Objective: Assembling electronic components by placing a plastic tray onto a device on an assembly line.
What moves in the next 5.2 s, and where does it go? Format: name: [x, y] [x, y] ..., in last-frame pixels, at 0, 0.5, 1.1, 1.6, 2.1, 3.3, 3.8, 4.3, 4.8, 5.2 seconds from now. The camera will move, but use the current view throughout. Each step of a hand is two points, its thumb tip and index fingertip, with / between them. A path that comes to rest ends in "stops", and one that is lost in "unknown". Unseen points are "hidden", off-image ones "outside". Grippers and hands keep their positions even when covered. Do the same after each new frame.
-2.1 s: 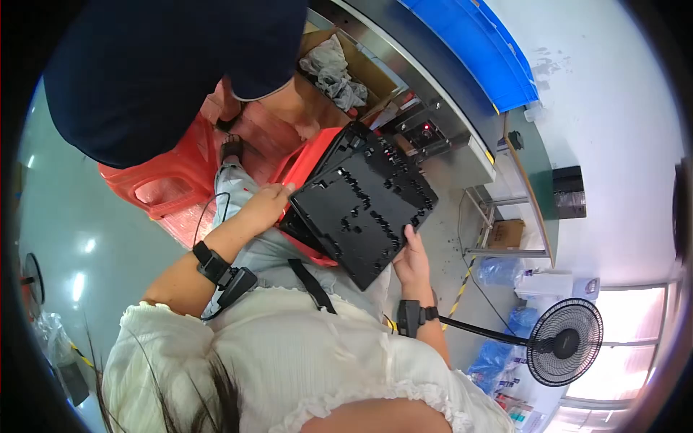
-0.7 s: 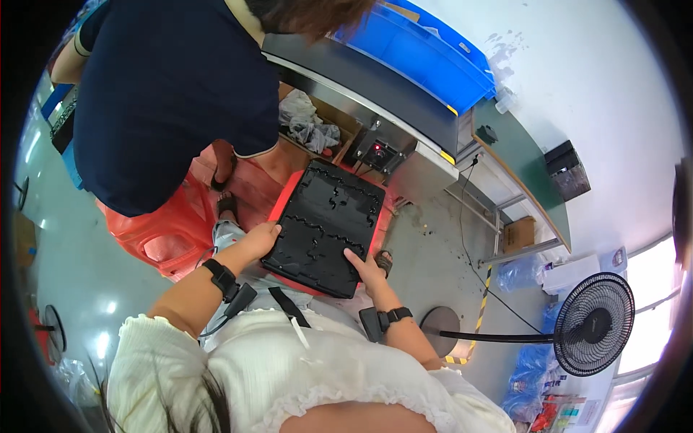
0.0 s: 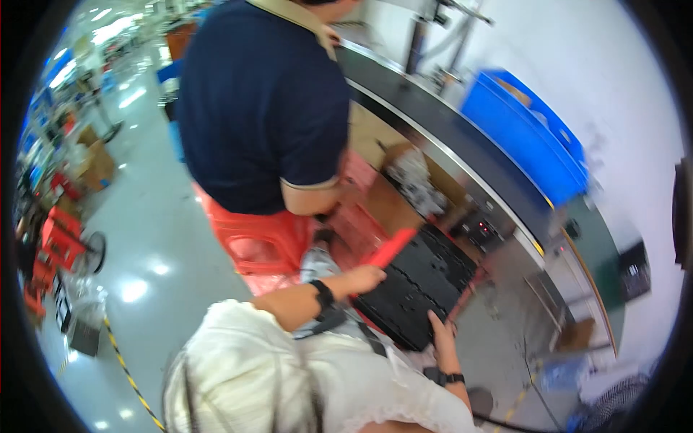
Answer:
small flat black component: hidden [419, 76] [419, 76] [419, 76] [419, 76] [419, 76] [457, 133] [432, 237] [419, 248] [419, 248]
left hand: [385, 276]/[377, 281] [392, 249]/[380, 245] [387, 282]/[386, 253] [385, 281]/[383, 253] [385, 281]/[384, 253] [331, 294]/[325, 275] [332, 290]/[331, 271] [335, 287]/[331, 269] [393, 275]/[393, 250] [393, 290]/[405, 258]

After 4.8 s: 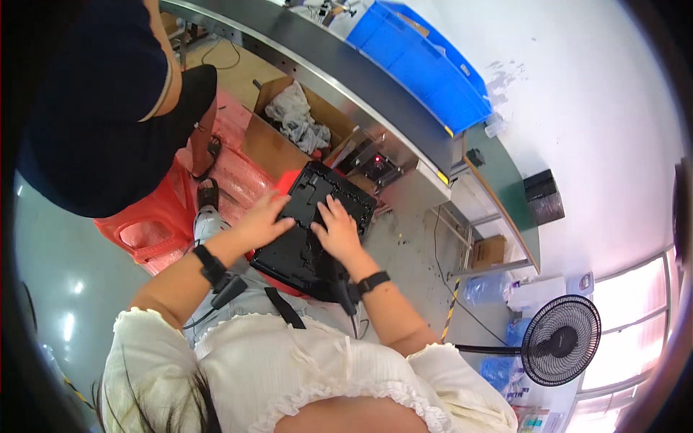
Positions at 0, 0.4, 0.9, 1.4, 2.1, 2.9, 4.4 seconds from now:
left hand: [288, 225]/[283, 197] [292, 241]/[298, 203] [277, 228]/[267, 217] [273, 223]/[249, 217] [258, 199]/[243, 176] [223, 190]/[211, 194] [226, 192]/[213, 193]
right hand: [313, 228]/[321, 204] [332, 267]/[352, 242] [329, 270]/[349, 244] [328, 266]/[345, 250] [350, 275]/[356, 264] [389, 303]/[398, 303] [334, 231]/[370, 225]

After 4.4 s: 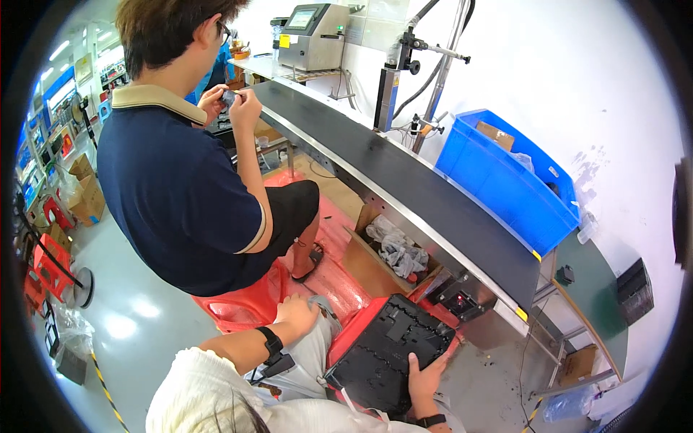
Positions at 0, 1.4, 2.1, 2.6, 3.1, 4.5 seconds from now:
small flat black component: [227, 97] [227, 97] [227, 97] [227, 97] [313, 139] [434, 359]
left hand: [315, 306]/[304, 303] [310, 235]/[324, 234] [263, 139]/[298, 149] [259, 127]/[288, 144] [286, 138]/[301, 144] [353, 315]/[361, 302]

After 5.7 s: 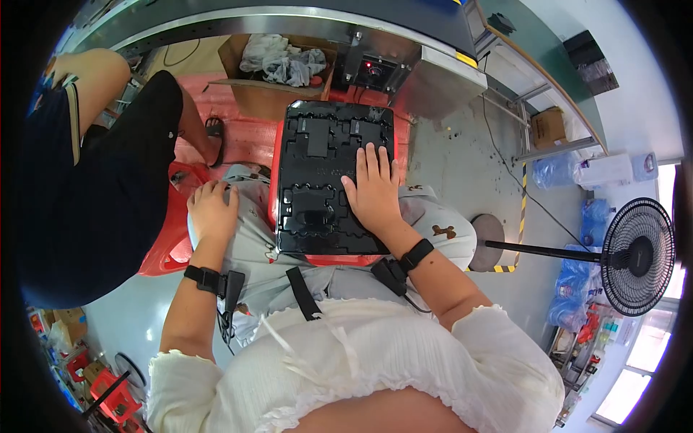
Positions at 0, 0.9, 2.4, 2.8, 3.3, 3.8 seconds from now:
small flat black component: hidden hidden outside [360, 65] [360, 207] [360, 206]
small flat black component: hidden hidden outside outside [316, 11] [305, 204]
left hand: [233, 190]/[224, 183] [233, 191]/[224, 186] outside outside [327, 25]/outside [312, 228]/[317, 188]
right hand: [344, 180]/[362, 150] [363, 175]/[369, 154] outside outside [367, 220]/[363, 198] [363, 237]/[360, 202]

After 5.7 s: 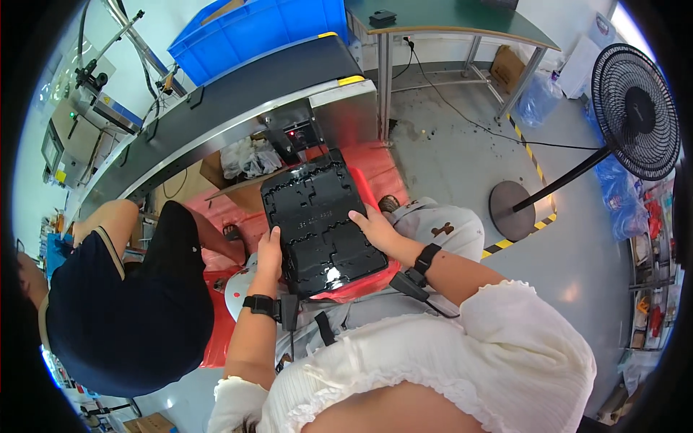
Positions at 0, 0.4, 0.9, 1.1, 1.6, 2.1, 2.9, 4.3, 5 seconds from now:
black molded plastic tray: [323, 224] [333, 236] [334, 228] [329, 230] stops
small flat black component: [195, 97] [195, 97] [195, 97] [195, 97] [326, 46] [322, 73] [340, 185] stops
small flat black component: [151, 131] [151, 131] [151, 131] [151, 131] [151, 131] [247, 69] [288, 198] hidden [286, 204]
small flat black component: [122, 158] [122, 158] [122, 158] [122, 158] [122, 158] [122, 158] [122, 158] [358, 243] [357, 236]
small flat black component: hidden hidden [124, 153] [124, 153] [124, 153] [124, 153] [124, 153] [313, 167] [315, 252]
left hand: [275, 228]/[280, 227] [286, 237]/[292, 236] [289, 234]/[296, 232] [286, 238]/[291, 237] [245, 71]/[238, 57] [274, 80]/[259, 62] [304, 223]/[299, 193] [306, 186]/[306, 141] [321, 273]/[319, 253]
right hand: [350, 212]/[355, 205] [366, 234]/[375, 228] [366, 219]/[370, 209] [362, 222]/[365, 215] [316, 38]/[329, 39] [308, 73]/[337, 83] [337, 200]/[370, 202] [365, 257]/[381, 254] [337, 164]/[312, 138]

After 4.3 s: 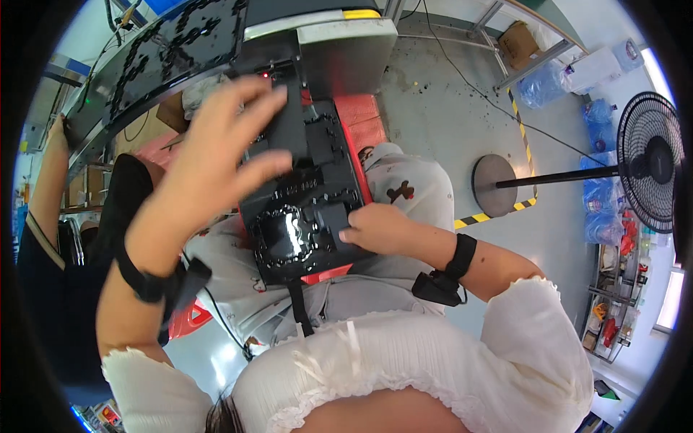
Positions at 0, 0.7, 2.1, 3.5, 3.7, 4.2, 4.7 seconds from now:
black molded plastic tray: [173, 54] [173, 54] [294, 207] [297, 200] stops
small flat black component: [284, 117] [280, 216] hidden hidden hidden hidden hidden
small flat black component: hidden [77, 110] [77, 110] [300, 139] [309, 148] [307, 142] hidden
small flat black component: hidden [49, 160] [49, 160] [242, 137] [251, 169] [245, 163] hidden
small flat black component: hidden hidden [149, 23] [149, 23] [149, 23] [149, 23] outside
left hand: [275, 159]/[279, 94] [289, 252]/[286, 228] [247, 216]/[247, 210] [249, 161]/[240, 108] [265, 196]/[261, 162] [304, 165]/[290, 134] [275, 159]/[290, 134]
right hand: [343, 236]/[360, 233] [319, 125]/[289, 89] [320, 259]/[315, 211] [308, 164]/[296, 137] [303, 205]/[304, 161] [230, 50]/[239, 32] outside

